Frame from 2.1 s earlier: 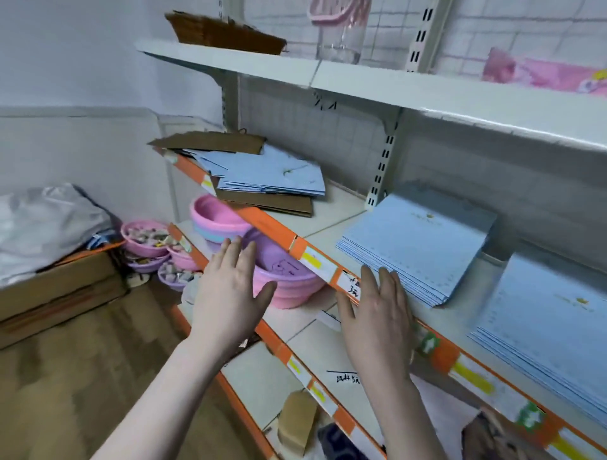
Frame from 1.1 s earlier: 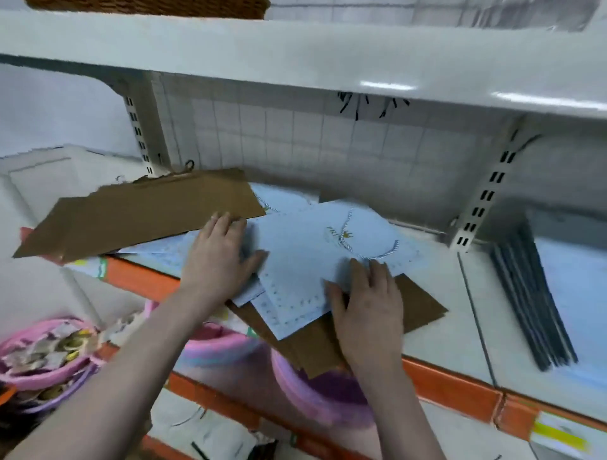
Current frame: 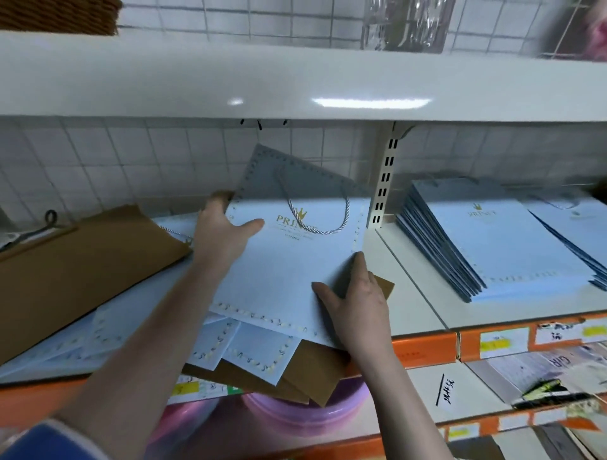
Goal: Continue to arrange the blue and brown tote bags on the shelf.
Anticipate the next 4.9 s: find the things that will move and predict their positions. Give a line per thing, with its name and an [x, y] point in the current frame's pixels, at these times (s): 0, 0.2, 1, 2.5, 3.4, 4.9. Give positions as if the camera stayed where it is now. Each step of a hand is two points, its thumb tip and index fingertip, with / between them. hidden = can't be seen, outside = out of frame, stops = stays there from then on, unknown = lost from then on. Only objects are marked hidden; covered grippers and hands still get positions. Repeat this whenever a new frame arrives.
light blue paper gift bag: [289, 247] [289, 247] [420, 300] outside outside outside
left hand: [260, 218]/[240, 196] [260, 226]/[237, 208] [403, 273]/[355, 234] outside/[565, 209] [572, 225]/[532, 222] [501, 366]/[457, 369]
right hand: [316, 282]/[356, 247] [317, 280]/[354, 247] [477, 319]/[505, 279] outside outside [536, 330]/[522, 289]

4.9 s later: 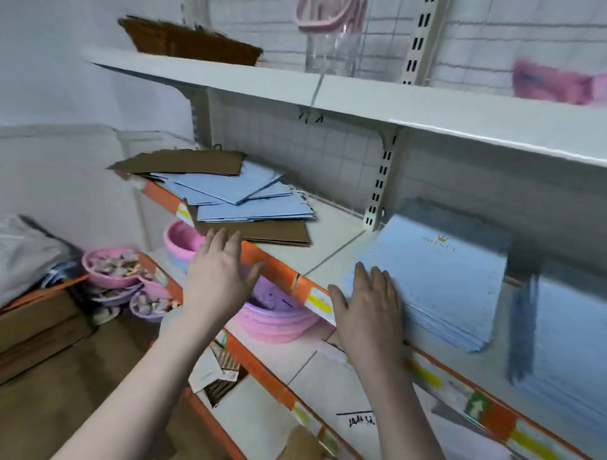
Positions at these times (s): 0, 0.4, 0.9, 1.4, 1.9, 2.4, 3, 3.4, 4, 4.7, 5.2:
brown paper tote bag: [190, 161] [190, 161] [190, 161] [182, 160] [188, 170] [190, 170] [188, 169] [186, 160] [189, 182] [177, 255] outside
left hand: [258, 263]/[234, 242] [142, 224]/[121, 201] [141, 171]/[125, 157] [161, 159]/[149, 151] [170, 158]/[156, 157] [170, 158]/[153, 154] [165, 157]/[150, 144] [157, 144]/[144, 129] [162, 160]/[145, 142] [149, 224]/[141, 190] [311, 366]/[290, 277]
right hand: [330, 296]/[359, 278] [219, 245]/[247, 235] [199, 177]/[223, 166] [202, 165]/[220, 161] [206, 165]/[227, 163] [214, 171]/[229, 158] [213, 167]/[236, 159] [217, 154]/[235, 159] [222, 178]/[248, 176] [192, 276]/[222, 286] outside

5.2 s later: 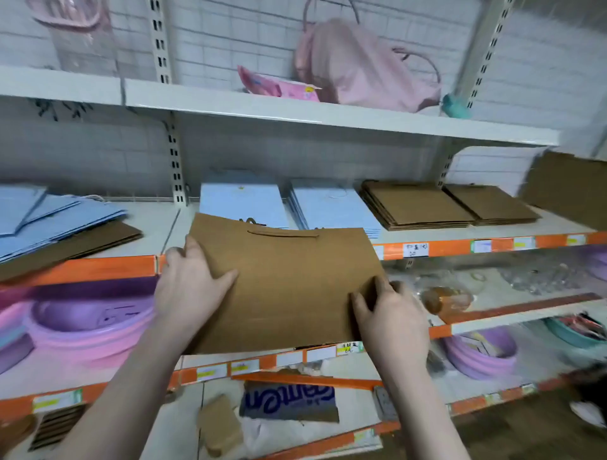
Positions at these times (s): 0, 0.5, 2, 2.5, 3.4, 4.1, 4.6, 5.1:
brown paper tote bag: [285, 286] [431, 274] [517, 209] [503, 208] [492, 204] [504, 202] stops
left hand: [238, 267]/[187, 236] [390, 252]/[351, 226] [498, 201]/[476, 191] [482, 204]/[462, 198] [473, 197]/[453, 192] [489, 204]/[474, 194] [484, 249]/[463, 242] [452, 343]/[435, 336]
right hand: [357, 285]/[372, 283] [493, 283]/[500, 279] [546, 207]/[544, 202] [530, 207]/[529, 203] [517, 201]/[516, 198] [521, 218]/[525, 211] [510, 245]/[505, 231] [480, 282]/[460, 258]

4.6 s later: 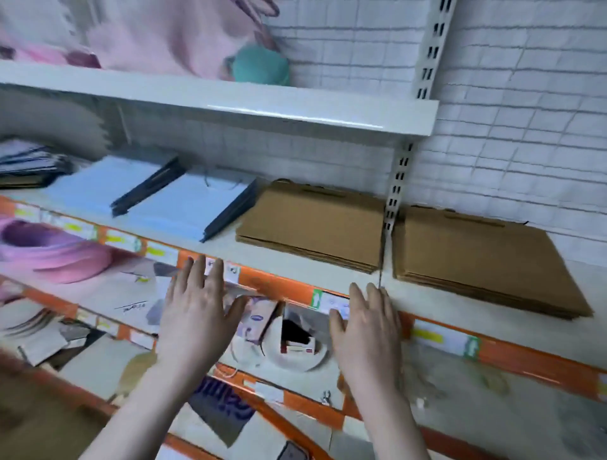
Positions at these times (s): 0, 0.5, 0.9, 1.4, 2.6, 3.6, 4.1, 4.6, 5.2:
left hand: [241, 298]/[210, 273] outside outside outside outside outside outside outside outside
right hand: [331, 316]/[352, 292] [68, 321]/[99, 280] [14, 258]/[40, 234] outside outside outside outside outside outside

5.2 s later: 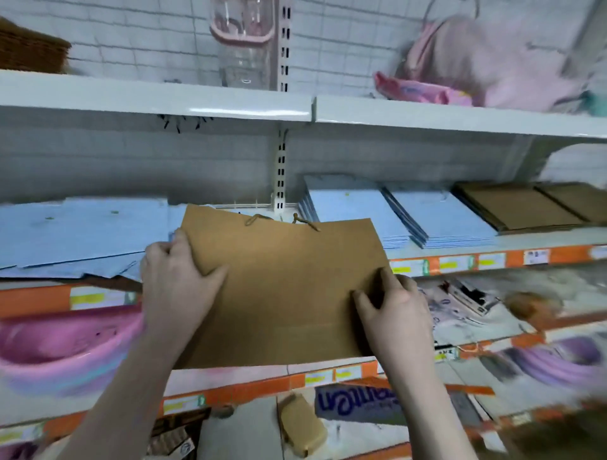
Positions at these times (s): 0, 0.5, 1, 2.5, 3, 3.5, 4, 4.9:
brown paper tote bag: [283, 289] [494, 308] [532, 272] [546, 221] [524, 223] [517, 224] [508, 221] [498, 223]
left hand: [224, 268]/[181, 235] [483, 274]/[438, 240] [535, 234]/[499, 213] [594, 195]/[571, 185] [572, 200]/[549, 193] stops
right hand: [357, 286]/[378, 271] outside outside outside outside outside outside outside

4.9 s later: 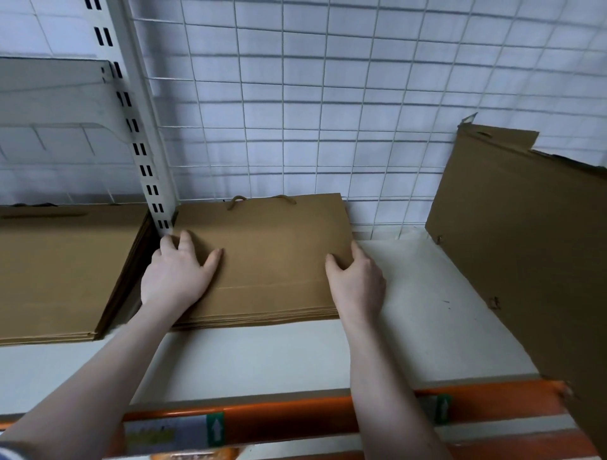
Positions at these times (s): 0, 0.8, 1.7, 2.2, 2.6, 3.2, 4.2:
brown paper tote bag: [261, 258] [264, 258] [281, 231] [281, 231] hidden hidden hidden
left hand: [219, 246]/[183, 228] [214, 242]/[177, 220] [13, 422]/outside unknown
right hand: [335, 252]/[356, 238] [323, 251]/[351, 233] [163, 382]/[192, 329] outside unknown

